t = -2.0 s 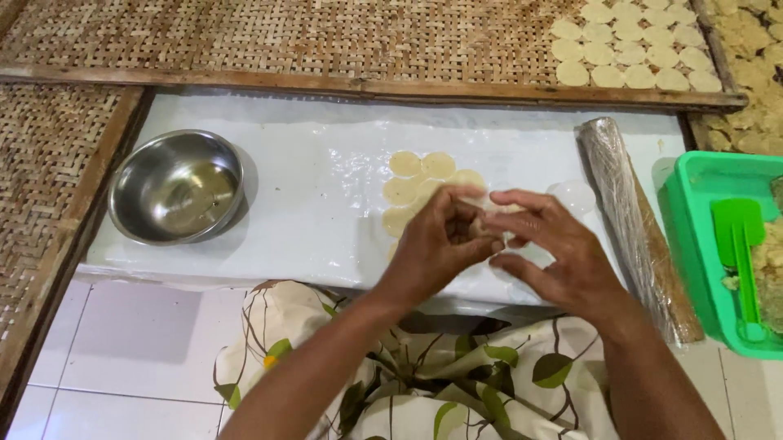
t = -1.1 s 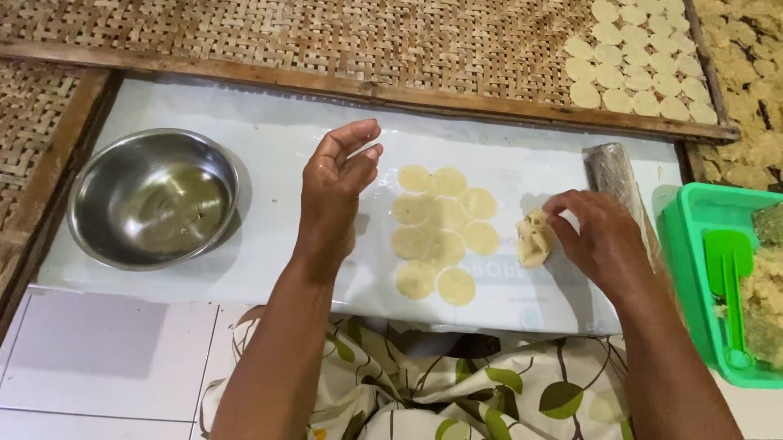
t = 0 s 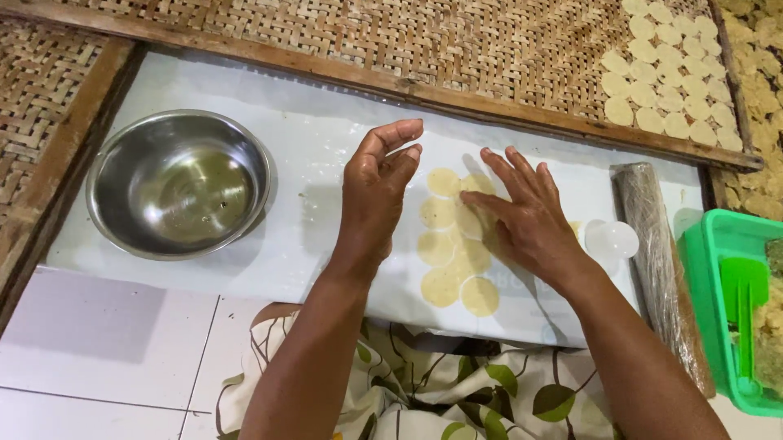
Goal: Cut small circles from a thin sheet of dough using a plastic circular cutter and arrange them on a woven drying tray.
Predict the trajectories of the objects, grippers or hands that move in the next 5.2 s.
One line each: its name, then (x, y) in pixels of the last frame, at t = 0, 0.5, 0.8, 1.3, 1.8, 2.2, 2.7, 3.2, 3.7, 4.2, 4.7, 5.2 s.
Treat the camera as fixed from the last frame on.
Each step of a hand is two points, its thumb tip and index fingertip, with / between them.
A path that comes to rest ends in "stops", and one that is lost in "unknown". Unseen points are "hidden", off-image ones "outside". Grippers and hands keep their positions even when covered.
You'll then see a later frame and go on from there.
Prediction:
right hand: (495, 222)/(464, 199) (467, 223)/(466, 205) (465, 209)/(465, 202) (470, 208)/(471, 197) (480, 211)/(479, 193) (592, 201)/(573, 188) (587, 227)/(581, 214) (547, 233)/(524, 201) (514, 220)/(488, 184) (507, 220)/(478, 175) (482, 218)/(460, 181) (543, 213)/(512, 168)

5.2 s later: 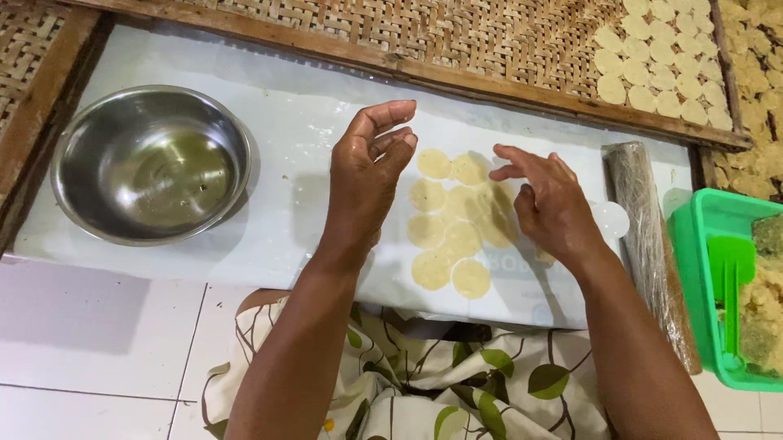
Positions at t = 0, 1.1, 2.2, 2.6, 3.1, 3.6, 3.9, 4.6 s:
thin round dough disc: (434, 164) (434, 164) (434, 164) (429, 144) (425, 151) stops
right hand: (532, 195)/(503, 148) (496, 204)/(463, 155) (496, 195)/(469, 149) (463, 142)/(450, 93) (451, 154)/(446, 129) (438, 165)/(435, 144) (441, 160)/(433, 151) (449, 157)/(437, 138)

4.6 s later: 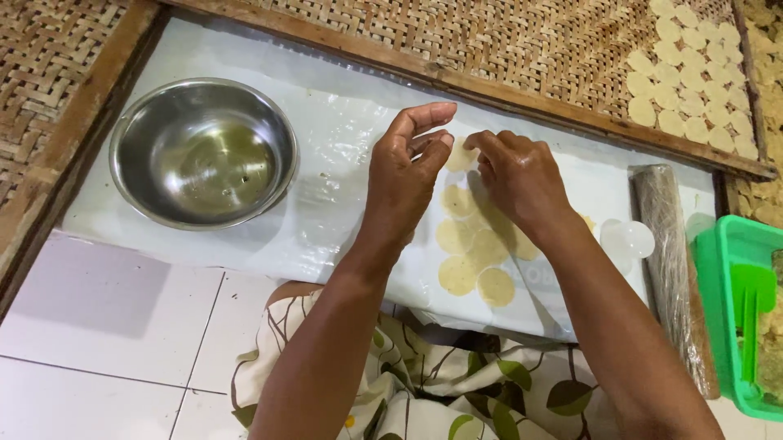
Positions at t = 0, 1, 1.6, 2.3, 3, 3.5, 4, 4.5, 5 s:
left hand: (447, 138)/(447, 109) (448, 142)/(446, 109) (456, 145)/(452, 114) (456, 150)/(454, 116) stops
right hand: (480, 165)/(471, 146) (559, 179)/(566, 148) (598, 227)/(600, 210) (566, 233)/(537, 213) (490, 245)/(476, 221) (478, 243)/(474, 226) (493, 224)/(494, 204) (521, 233)/(510, 204) (588, 236)/(587, 209)

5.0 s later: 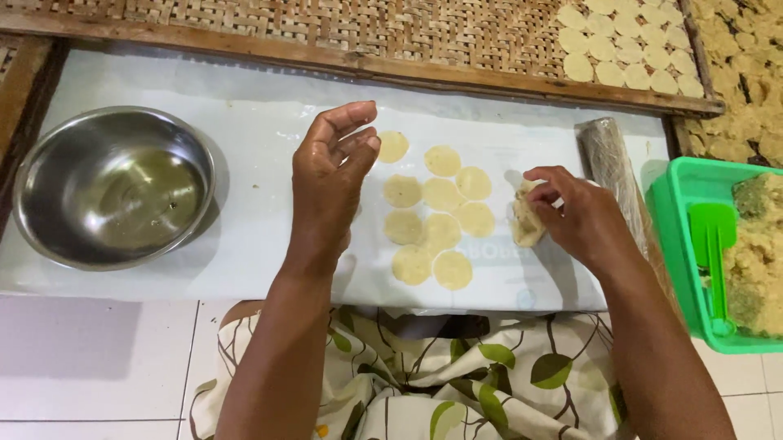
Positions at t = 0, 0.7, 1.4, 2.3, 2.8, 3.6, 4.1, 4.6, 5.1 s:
right hand: (535, 204)/(531, 176) (504, 223)/(474, 195) (494, 214)/(466, 181) (494, 229)/(459, 179) (488, 230)/(459, 174) (539, 193)/(537, 152) (542, 206)/(532, 172) (555, 208)/(535, 194) (503, 220)/(477, 193)

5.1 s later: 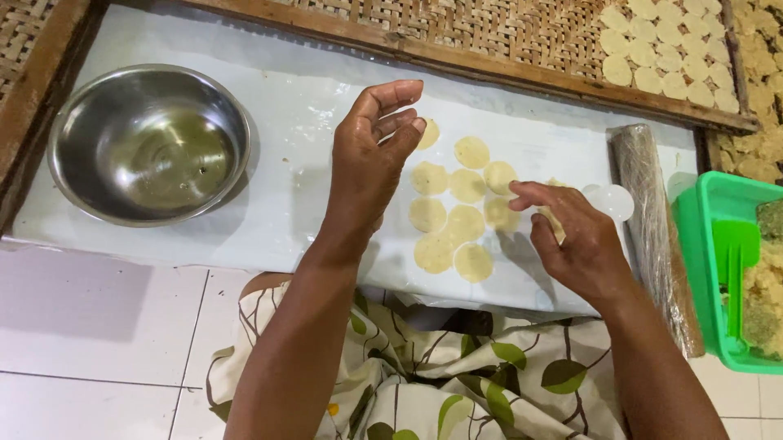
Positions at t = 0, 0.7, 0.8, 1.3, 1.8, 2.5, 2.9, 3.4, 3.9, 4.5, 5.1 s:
right hand: (540, 217)/(518, 187) (606, 215)/(580, 171) (608, 213)/(580, 170) (562, 211)/(547, 171) (488, 251)/(447, 209) (470, 256)/(449, 218) (563, 209)/(569, 160) (570, 209)/(568, 178) (563, 213)/(563, 188) (467, 281)/(469, 253) (479, 260)/(465, 234)

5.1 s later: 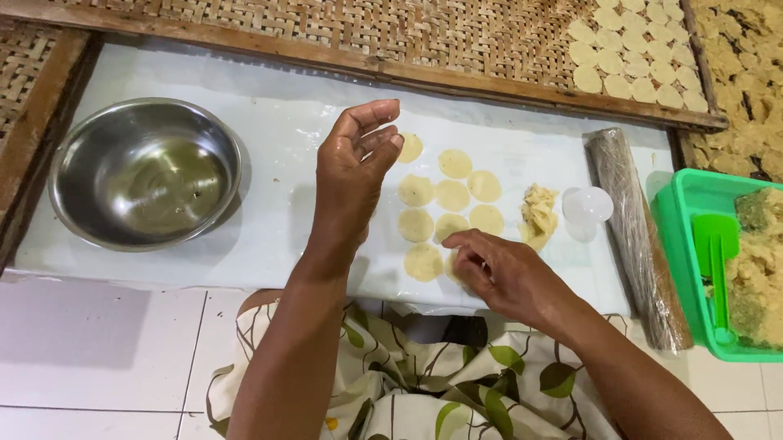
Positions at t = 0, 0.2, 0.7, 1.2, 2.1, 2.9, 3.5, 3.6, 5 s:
thin round dough disc: (455, 268) (455, 268) (465, 266) (471, 263) (582, 164) (573, 27) (571, 20) (574, 24) (575, 28)
left hand: (400, 139)/(392, 108) (398, 143)/(390, 108) (398, 144)/(392, 110) (399, 145)/(393, 112) (388, 145)/(381, 121) (397, 150)/(394, 131) (390, 158)/(389, 139) stops
right hand: (462, 270)/(448, 246) (448, 295)/(439, 258) (474, 265)/(459, 234) (487, 259)/(471, 224) (599, 164)/(600, 124) (590, 24)/(602, 8) (586, 21)/outside (589, 31)/(606, 9) (589, 36)/(589, 17)

